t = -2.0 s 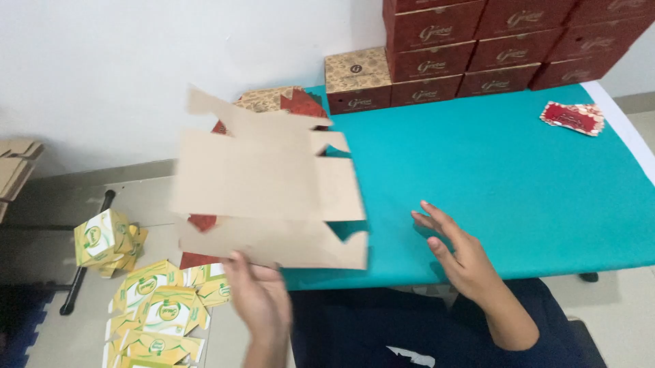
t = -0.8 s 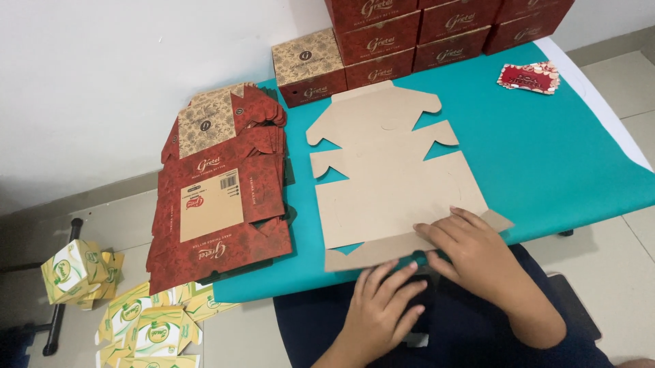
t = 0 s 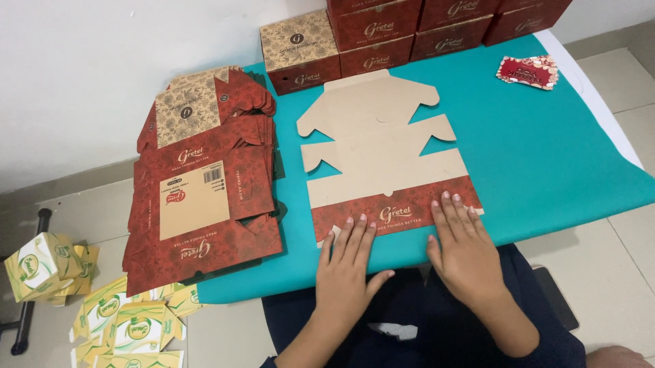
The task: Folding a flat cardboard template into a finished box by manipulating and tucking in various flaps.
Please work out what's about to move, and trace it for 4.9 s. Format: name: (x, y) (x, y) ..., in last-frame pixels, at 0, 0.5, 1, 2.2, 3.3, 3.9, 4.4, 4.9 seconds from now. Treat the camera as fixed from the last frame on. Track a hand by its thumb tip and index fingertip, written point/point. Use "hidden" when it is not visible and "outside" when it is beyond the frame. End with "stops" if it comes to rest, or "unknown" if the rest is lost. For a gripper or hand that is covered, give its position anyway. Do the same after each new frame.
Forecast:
red and tan cardboard box template: (384, 166) (382, 162) (375, 160) (378, 163) (397, 172) (389, 169) (390, 181) (394, 181)
left hand: (395, 273)/(373, 224) (390, 279)/(380, 229) (379, 237)/(380, 225) (398, 272)/(377, 225) (420, 262)/(403, 218) (429, 256)/(391, 203) (431, 272)/(391, 218) (420, 266)/(393, 221)
right hand: (430, 237)/(434, 201) (419, 210)/(432, 197) (427, 204)/(427, 205) (409, 230)/(413, 203) (415, 156)/(410, 145) (392, 174)/(391, 155) (403, 236)/(399, 225) (409, 241)/(406, 229)

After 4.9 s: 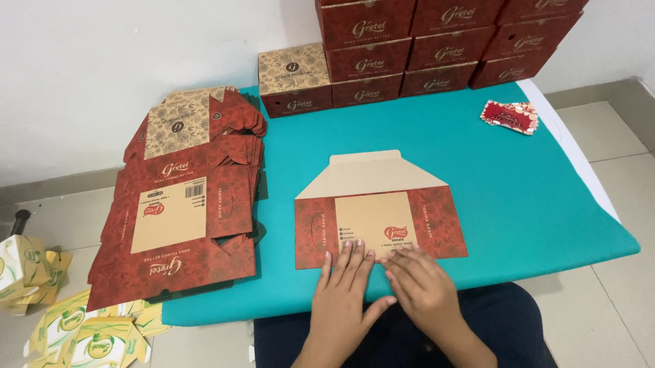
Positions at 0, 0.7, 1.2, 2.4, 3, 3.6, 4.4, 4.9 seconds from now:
red and tan cardboard box template: (377, 213) (376, 213) (379, 221) (375, 203) (373, 204) (376, 207) (374, 206) (376, 198)
left hand: (396, 299)/(373, 252) (340, 287)/(330, 254) (326, 238)/(284, 200) (381, 284)/(354, 233) (392, 304)/(364, 242) (373, 303)/(360, 246) (361, 315)/(332, 258) (365, 315)/(334, 260)
right hand: (387, 273)/(385, 261) (423, 259)/(429, 253) (434, 205)/(425, 202) (378, 239)/(361, 212) (375, 277)/(368, 244) (358, 276)/(360, 245) (442, 266)/(438, 239) (435, 170)/(449, 164)

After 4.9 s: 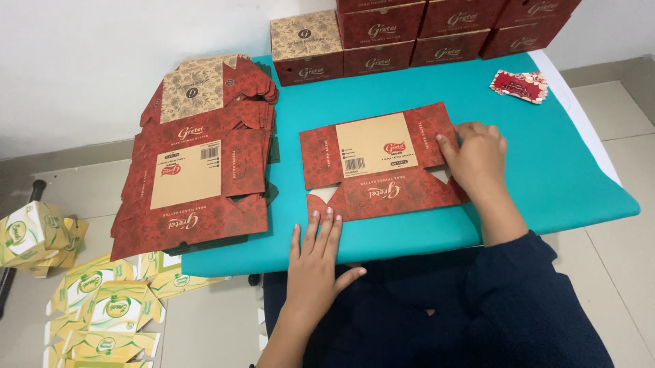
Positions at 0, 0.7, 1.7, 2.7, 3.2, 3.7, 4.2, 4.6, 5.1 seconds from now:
red and tan cardboard box template: (381, 162) (557, 55) (411, 159) (410, 158) (411, 160) (409, 155) stops
left hand: (368, 270)/(339, 217) (366, 270)/(336, 217) (322, 199)/(299, 175) (329, 227)/(325, 194) (336, 226)/(338, 196) (332, 224)/(333, 192) (353, 220)/(344, 194) (348, 219)/(344, 192) (352, 223)/(339, 192)
right hand: (440, 136)/(453, 131) (547, 117)/(565, 85) (365, 232)/(370, 217) (344, 223)/(332, 198) (404, 228)/(392, 206) (383, 196)/(385, 185) (355, 217)/(347, 195) (396, 196)/(398, 197) (406, 215)/(405, 192)

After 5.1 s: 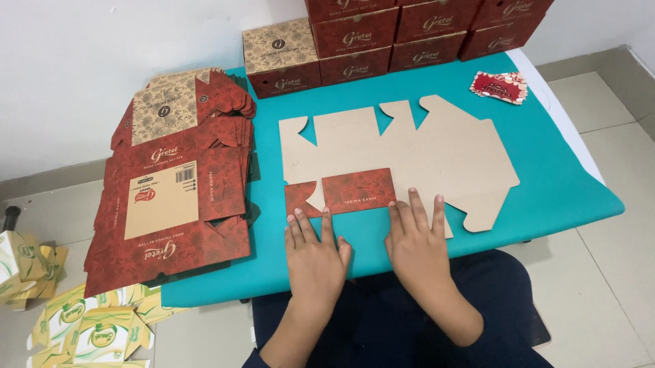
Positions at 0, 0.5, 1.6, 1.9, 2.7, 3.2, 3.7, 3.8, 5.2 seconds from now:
left hand: (340, 239)/(324, 208) (348, 264)/(310, 227) (397, 238)/(397, 206) (405, 237)/(396, 204) (402, 239)/(397, 210) (418, 240)/(418, 201) (434, 237)/(431, 199) (436, 236)/(432, 197) (436, 234)/(435, 202)
right hand: (395, 228)/(392, 204) (394, 237)/(390, 207) (416, 192)/(424, 168) (407, 221)/(404, 212) (425, 223)/(415, 210) (430, 222)/(428, 206) (473, 233)/(469, 223) (490, 237)/(491, 240) (484, 211)/(475, 191)

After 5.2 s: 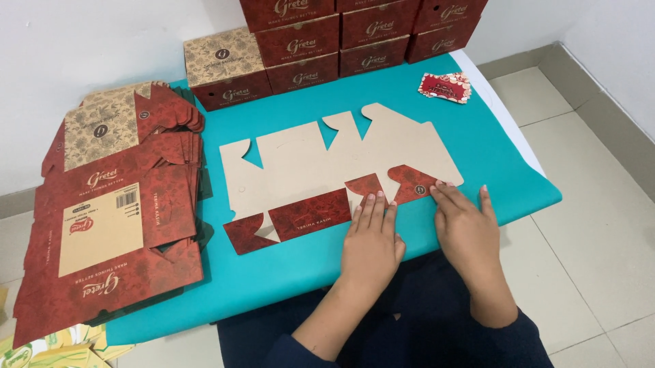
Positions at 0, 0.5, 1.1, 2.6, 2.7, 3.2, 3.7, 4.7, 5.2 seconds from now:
red and tan cardboard box template: (341, 174) (339, 176) (331, 188) (337, 180) (337, 182) (339, 183) (338, 185) (363, 194) (354, 183)
left hand: (397, 235)/(393, 203) (397, 236)/(394, 204) (403, 274)/(390, 233) (321, 290)/(322, 282) (320, 290)/(323, 282) (323, 290)/(322, 286) (321, 291)/(322, 286) (251, 246)/(237, 217) (258, 237)/(258, 215)
right hand: (440, 209)/(431, 190) (432, 204)/(443, 182) (447, 263)/(448, 208) (336, 289)/(329, 281) (338, 292)/(329, 281) (377, 278)/(371, 269) (339, 304)/(326, 289) (350, 284)/(341, 269) (300, 236)/(291, 223)

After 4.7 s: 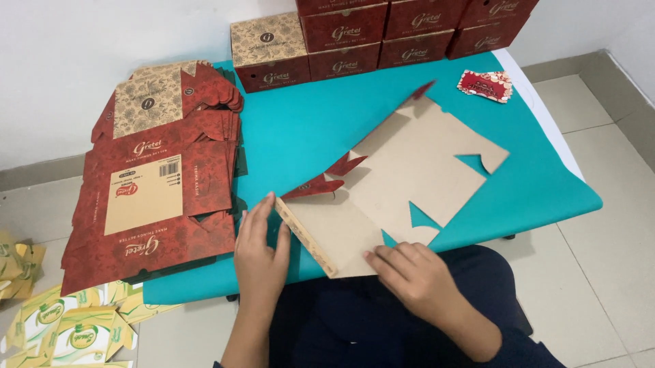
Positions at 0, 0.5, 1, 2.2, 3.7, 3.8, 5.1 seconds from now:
red and tan cardboard box template: (397, 182) (387, 171) (385, 171) (392, 171) (383, 177) (382, 176) (394, 178)
left hand: (283, 223)/(272, 194) (289, 216)/(291, 195) (290, 217)/(288, 213) (326, 225)/(312, 216) (390, 262)/(352, 207) (391, 257)/(351, 206) (386, 274)/(357, 208)
right hand: (378, 268)/(369, 254) (329, 219)/(322, 206) (318, 203)/(314, 187) (347, 253)/(340, 214) (360, 174)/(355, 169) (367, 188)/(357, 174) (387, 228)/(381, 197)

